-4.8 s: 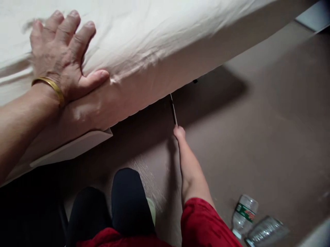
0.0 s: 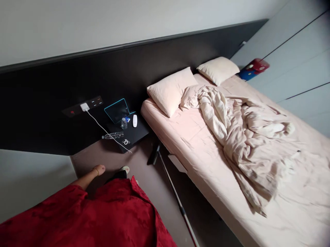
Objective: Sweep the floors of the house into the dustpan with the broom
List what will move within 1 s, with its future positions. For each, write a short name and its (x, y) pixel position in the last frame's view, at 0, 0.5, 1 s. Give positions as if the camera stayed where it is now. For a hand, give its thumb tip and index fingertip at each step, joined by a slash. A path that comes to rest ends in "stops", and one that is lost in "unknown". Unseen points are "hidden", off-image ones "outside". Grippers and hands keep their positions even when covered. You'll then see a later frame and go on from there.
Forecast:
left hand: (108, 170)/(106, 171) (111, 169)/(112, 170) (103, 164)/(102, 164)

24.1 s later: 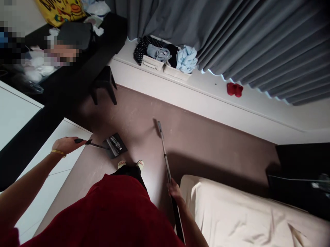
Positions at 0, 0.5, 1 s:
long-handled broom: (166, 158) (157, 158) (148, 158)
left hand: (88, 140)/(78, 143) (88, 139)/(77, 142) (80, 146)/(71, 151)

